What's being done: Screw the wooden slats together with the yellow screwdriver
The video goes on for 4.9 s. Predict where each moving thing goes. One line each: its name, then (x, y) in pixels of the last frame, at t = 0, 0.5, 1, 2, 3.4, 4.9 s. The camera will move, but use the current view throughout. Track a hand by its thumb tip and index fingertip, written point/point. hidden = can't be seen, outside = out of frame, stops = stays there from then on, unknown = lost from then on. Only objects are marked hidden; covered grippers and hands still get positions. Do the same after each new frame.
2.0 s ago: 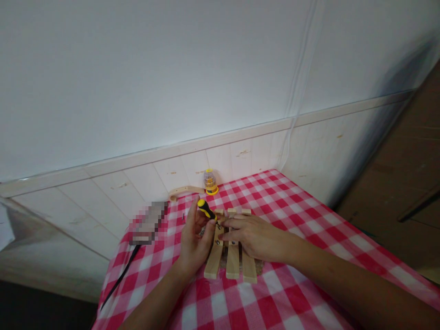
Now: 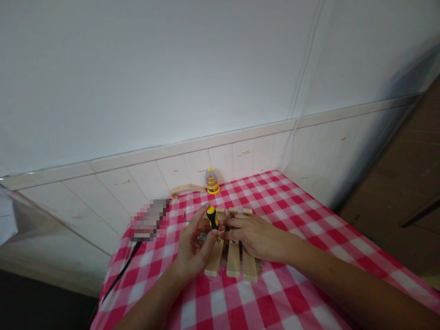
yellow and black screwdriver: (212, 218) (203, 210) (209, 208) (211, 207) (204, 208) (210, 219)
left hand: (215, 228)/(205, 201) (212, 216)/(211, 211) (218, 216)/(212, 208) (214, 216)/(201, 194) (214, 218)/(193, 191) (218, 226)/(205, 202)

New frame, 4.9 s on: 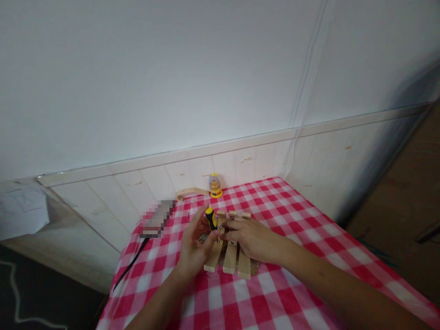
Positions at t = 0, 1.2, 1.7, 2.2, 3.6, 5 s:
yellow and black screwdriver: (212, 219) (205, 211) (212, 210) (214, 210) (204, 218) (212, 220)
left hand: (219, 226)/(208, 203) (215, 217)/(212, 213) (220, 217)/(215, 210) (222, 218)/(219, 211) (217, 225)/(208, 221) (223, 230)/(211, 224)

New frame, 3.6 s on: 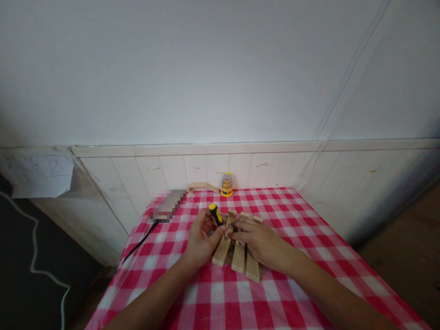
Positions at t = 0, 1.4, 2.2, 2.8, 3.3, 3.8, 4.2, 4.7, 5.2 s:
yellow and black screwdriver: (216, 214) (223, 217) (225, 217) (220, 208) (223, 208) (225, 207) (223, 207) (216, 211) (219, 213)
left hand: (229, 224)/(219, 217) (233, 229)/(222, 222) (233, 228)/(228, 223) (232, 215)/(223, 211) (235, 217)/(224, 212) (233, 216)/(230, 213) (233, 217)/(230, 213) (228, 220)/(217, 217) (229, 224)/(212, 196)

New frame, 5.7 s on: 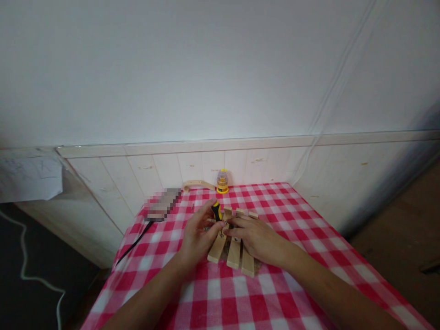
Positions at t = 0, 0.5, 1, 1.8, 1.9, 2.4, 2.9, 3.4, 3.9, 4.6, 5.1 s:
yellow and black screwdriver: (217, 212) (219, 214) (214, 204) (219, 204) (219, 204) (220, 206) (221, 207) (215, 206) (217, 211) (216, 213) (185, 194)
left hand: (223, 222)/(215, 201) (220, 221)/(218, 201) (220, 210)/(210, 191) (223, 210)/(215, 193) (224, 210)/(216, 194) (225, 213)/(218, 195) (223, 213)/(217, 194) (220, 214)/(210, 192) (223, 222)/(215, 201) (222, 221)/(215, 200) (189, 201)/(187, 195)

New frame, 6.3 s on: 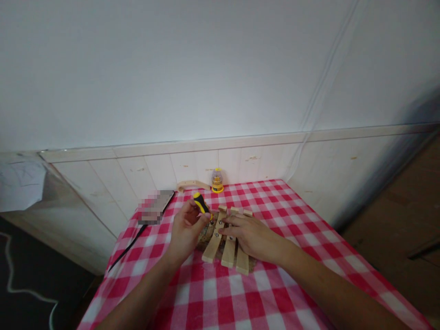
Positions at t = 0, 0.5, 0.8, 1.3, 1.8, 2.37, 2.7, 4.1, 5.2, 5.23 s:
yellow and black screwdriver: (202, 204) (210, 213) (209, 213) (212, 215) (208, 203) (210, 204) (213, 205) (208, 212) stops
left hand: (212, 211)/(204, 208) (220, 221)/(210, 214) (219, 221)/(209, 204) (216, 221)/(213, 204) (215, 211)/(202, 192) (219, 211)/(206, 193) (220, 213)/(211, 195) (217, 221)/(206, 201) stops

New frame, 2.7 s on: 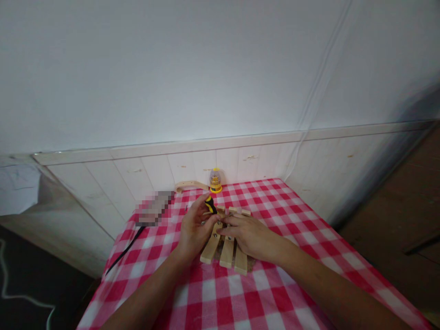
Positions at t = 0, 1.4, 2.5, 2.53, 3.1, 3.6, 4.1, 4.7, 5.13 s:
yellow and black screwdriver: (211, 205) (206, 212) (207, 214) (207, 214) (208, 215) (208, 214) (209, 214) (208, 197) (208, 202)
left hand: (218, 213)/(209, 195) (215, 221)/(204, 201) (214, 222)/(205, 203) (214, 222)/(205, 203) (214, 223)/(207, 203) (215, 223)/(208, 203) (216, 223)/(209, 203) (217, 208)/(207, 182) (218, 208)/(206, 189)

